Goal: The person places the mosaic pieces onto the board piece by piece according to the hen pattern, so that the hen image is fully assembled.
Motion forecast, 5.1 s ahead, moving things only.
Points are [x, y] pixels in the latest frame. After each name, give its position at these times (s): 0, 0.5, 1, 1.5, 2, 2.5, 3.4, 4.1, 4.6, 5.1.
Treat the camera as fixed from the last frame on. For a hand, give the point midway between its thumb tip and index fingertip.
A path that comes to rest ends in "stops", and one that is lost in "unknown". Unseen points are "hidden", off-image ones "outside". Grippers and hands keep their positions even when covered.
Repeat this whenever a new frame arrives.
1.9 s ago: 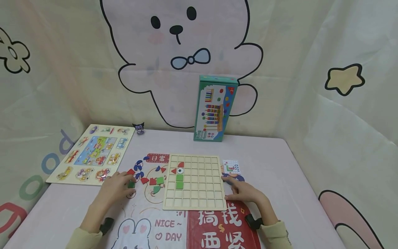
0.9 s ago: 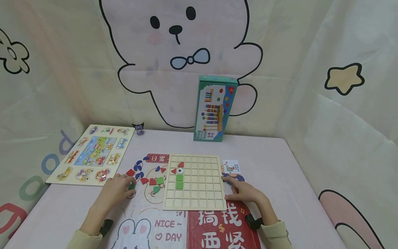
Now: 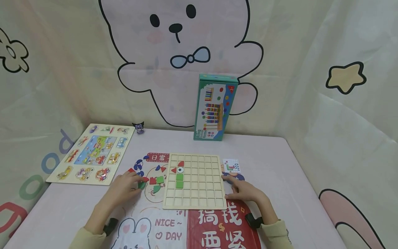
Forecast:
green quarter-circle tile: [142, 185] [154, 185] [168, 186] [176, 190] [178, 192] stops
left hand: [145, 187] [158, 187] [171, 188] [179, 193] [182, 194] [184, 191] [183, 192] [182, 192] [181, 190] [169, 184]

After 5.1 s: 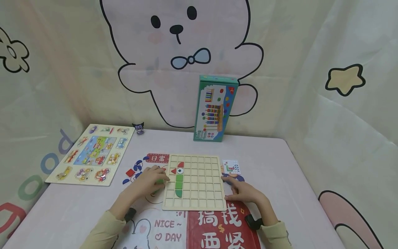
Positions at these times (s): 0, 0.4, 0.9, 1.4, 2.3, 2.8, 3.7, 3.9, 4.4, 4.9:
green square tile: [160, 181] [160, 181] [159, 180] [162, 180] [181, 190] [186, 194] stops
left hand: [169, 185] [164, 183] [164, 183] [166, 182] [184, 191] [190, 196] [188, 195] [185, 193] [170, 190] [162, 193]

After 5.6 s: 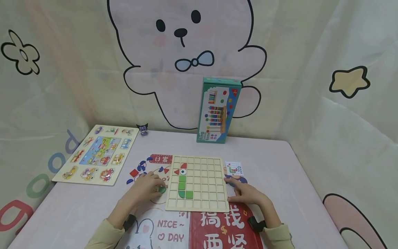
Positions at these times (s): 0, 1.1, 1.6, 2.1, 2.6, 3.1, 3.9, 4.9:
green quarter-circle tile: [162, 190] [183, 192] [192, 194] [197, 194] stops
left hand: [166, 192] [187, 195] [198, 196] [202, 198] [201, 197] [197, 194] [170, 187] [151, 184]

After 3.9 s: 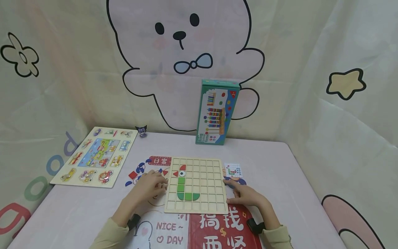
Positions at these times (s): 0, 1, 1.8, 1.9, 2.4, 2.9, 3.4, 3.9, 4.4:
red quarter-circle tile: hidden [146, 184] [145, 185] [145, 185] [148, 186] [158, 187] [171, 187] [179, 189] [186, 190]
left hand: [169, 188] [150, 186] [151, 188] [150, 188] [152, 189] [163, 189] [176, 189] [183, 191] [190, 192]

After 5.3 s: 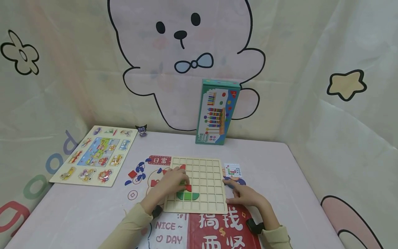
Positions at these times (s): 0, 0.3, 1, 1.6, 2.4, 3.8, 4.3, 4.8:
red square tile: [132, 174] [132, 174] [132, 174] [132, 174] [134, 174] [142, 175] [155, 176] [168, 178]
left hand: [190, 188] [191, 188] [181, 185] [162, 180] [141, 175] [144, 176] [156, 177] [172, 179]

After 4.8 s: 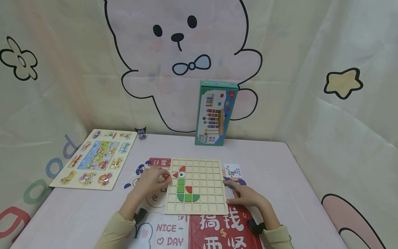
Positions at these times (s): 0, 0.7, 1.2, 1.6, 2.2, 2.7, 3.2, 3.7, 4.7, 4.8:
red square tile: [168, 179] [185, 183] [192, 187] [196, 190] stops
left hand: [171, 180] [188, 185] [196, 189] [199, 190] [201, 191] [200, 190] [190, 185] [176, 184] [157, 188] [157, 188]

